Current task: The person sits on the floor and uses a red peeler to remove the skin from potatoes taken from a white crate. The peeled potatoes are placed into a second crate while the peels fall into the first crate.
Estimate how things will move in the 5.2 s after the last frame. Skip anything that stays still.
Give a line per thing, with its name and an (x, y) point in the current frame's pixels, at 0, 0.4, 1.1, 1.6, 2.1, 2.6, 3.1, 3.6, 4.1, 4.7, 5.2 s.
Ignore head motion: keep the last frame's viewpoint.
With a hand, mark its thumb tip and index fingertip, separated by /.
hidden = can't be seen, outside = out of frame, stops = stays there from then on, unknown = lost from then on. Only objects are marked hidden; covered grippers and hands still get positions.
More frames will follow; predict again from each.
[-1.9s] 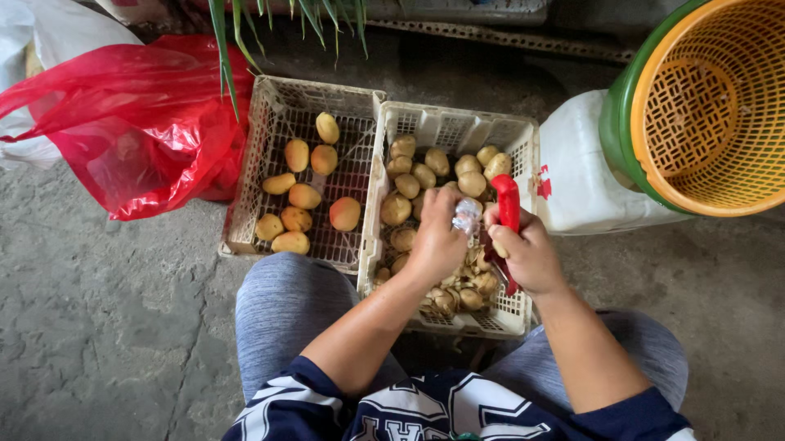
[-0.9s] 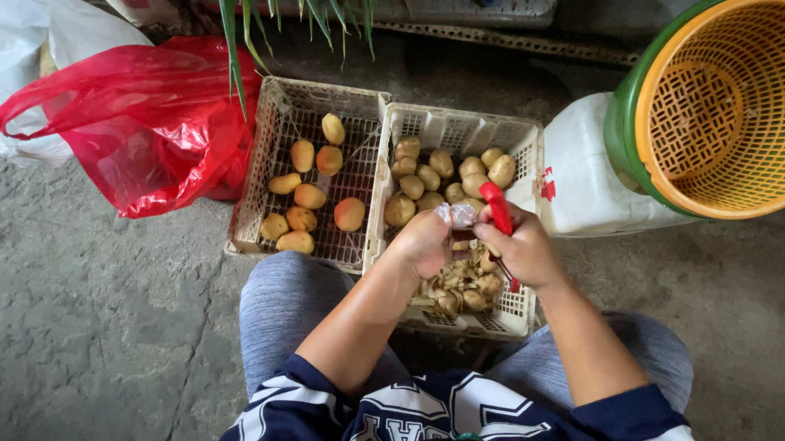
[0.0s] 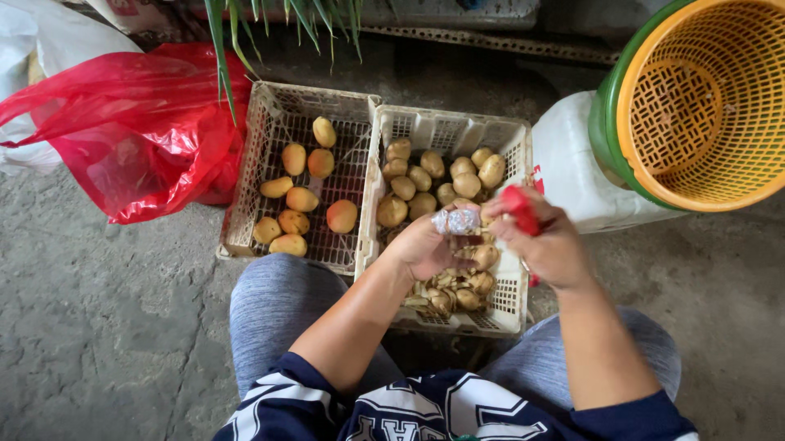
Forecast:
red peeler: (522, 218) (491, 217) (633, 207) (590, 207) (559, 194) (495, 203) (514, 166) (506, 167) (486, 188) (531, 164) (539, 161)
potato: hidden hidden hidden hidden (467, 232) (448, 248) (455, 237) (455, 243) (441, 235) (468, 241) (462, 232)
left hand: (466, 213)/(476, 212) (452, 229)/(443, 195) (442, 231)/(440, 218) (486, 223)/(471, 201) (466, 204)/(474, 211) (433, 214)/(460, 219) (442, 207)/(463, 211) (439, 206)/(460, 208) (429, 200)/(449, 204) (445, 208)/(467, 213) (445, 196)/(461, 196)
right hand: (493, 226)/(492, 215) (478, 243)/(490, 203) (644, 201)/(639, 195) (606, 193)/(589, 189) (537, 201)/(535, 203) (439, 240)/(485, 210) (461, 180)/(508, 170) (453, 181)/(494, 171) (442, 208)/(485, 193) (473, 176)/(523, 172) (478, 180)/(527, 173)

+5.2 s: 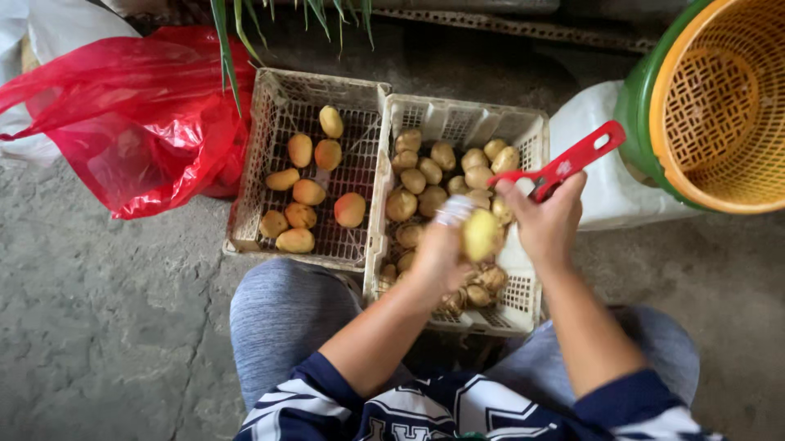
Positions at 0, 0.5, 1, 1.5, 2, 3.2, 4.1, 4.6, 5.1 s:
red peeler: (564, 165) (557, 188) (541, 203) (537, 201) (534, 205) (529, 188) (553, 173) (535, 176) (552, 172)
potato: (480, 235) (459, 226) (458, 230) (459, 227) (460, 226) (463, 224) (465, 234) (461, 233) (464, 225)
left hand: (463, 198)/(480, 198) (450, 201)/(462, 206) (447, 197)/(473, 211) (445, 189)/(470, 206) (433, 194)/(460, 203) (446, 199)/(461, 202) (450, 204)/(470, 210) (451, 210)/(466, 209) (441, 195)/(463, 207)
right hand: (499, 183)/(550, 177) (495, 205)/(543, 192) (480, 226)/(534, 197) (475, 228)/(532, 195) (473, 236)/(527, 198) (491, 217)/(525, 187) (495, 188)/(542, 178) (487, 195)/(523, 183) (506, 187)/(539, 173)

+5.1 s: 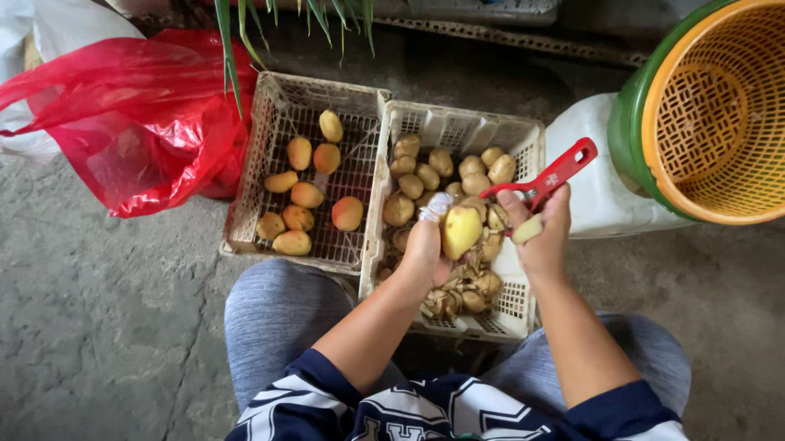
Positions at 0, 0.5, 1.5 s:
red peeler: (547, 179) (536, 192) (547, 195)
potato: (461, 230) (469, 247) (474, 246)
left hand: (438, 200)/(460, 212) (463, 210)/(485, 227) (485, 275)/(481, 231)
right hand: (503, 193)/(535, 179) (489, 197)/(527, 185) (501, 226)/(532, 190)

